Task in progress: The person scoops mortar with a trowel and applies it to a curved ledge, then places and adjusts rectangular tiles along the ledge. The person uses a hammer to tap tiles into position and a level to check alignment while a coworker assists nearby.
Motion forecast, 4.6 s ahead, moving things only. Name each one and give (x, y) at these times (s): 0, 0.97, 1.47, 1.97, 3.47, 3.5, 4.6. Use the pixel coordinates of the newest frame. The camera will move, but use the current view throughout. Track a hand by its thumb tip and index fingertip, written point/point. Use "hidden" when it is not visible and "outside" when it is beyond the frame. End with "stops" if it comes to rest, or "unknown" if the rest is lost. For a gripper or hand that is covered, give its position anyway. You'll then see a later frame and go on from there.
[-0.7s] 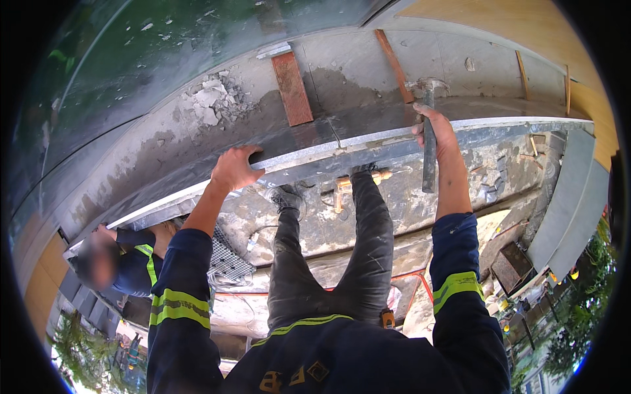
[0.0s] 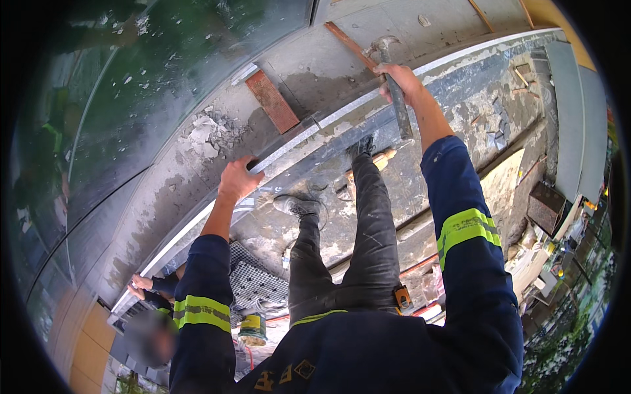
claw hammer with dark handle: (396, 95) (400, 89) (402, 91) (403, 91) (393, 97) (392, 97) (369, 260)
left hand: (261, 173)/(256, 159) (260, 172)/(251, 159) (265, 177)/(256, 163) (266, 179)/(257, 164) (260, 177)/(255, 163) (260, 176)/(256, 162) (293, 128)/(288, 103)
right hand: (375, 67)/(381, 76) (376, 66)/(380, 73) (379, 69)/(386, 78) (381, 70)/(387, 80) (376, 72)/(377, 80) (375, 71)/(376, 78) (362, 263)/(362, 266)

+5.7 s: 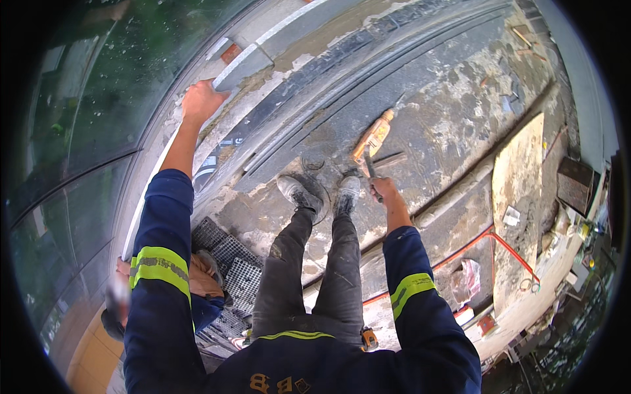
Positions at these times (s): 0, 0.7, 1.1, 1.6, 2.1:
claw hammer with dark handle: (372, 172) (405, 154) hidden hidden hidden
left hand: (228, 95)/(217, 83) (223, 95)/(204, 92) (224, 100)/(221, 85) (233, 104)/(234, 92) (235, 108)/(233, 93)
right hand: (370, 178)/(371, 187) (404, 176)/(405, 178) (381, 70)/(378, 76) (360, 70)/(375, 71) (352, 50)/(369, 64)

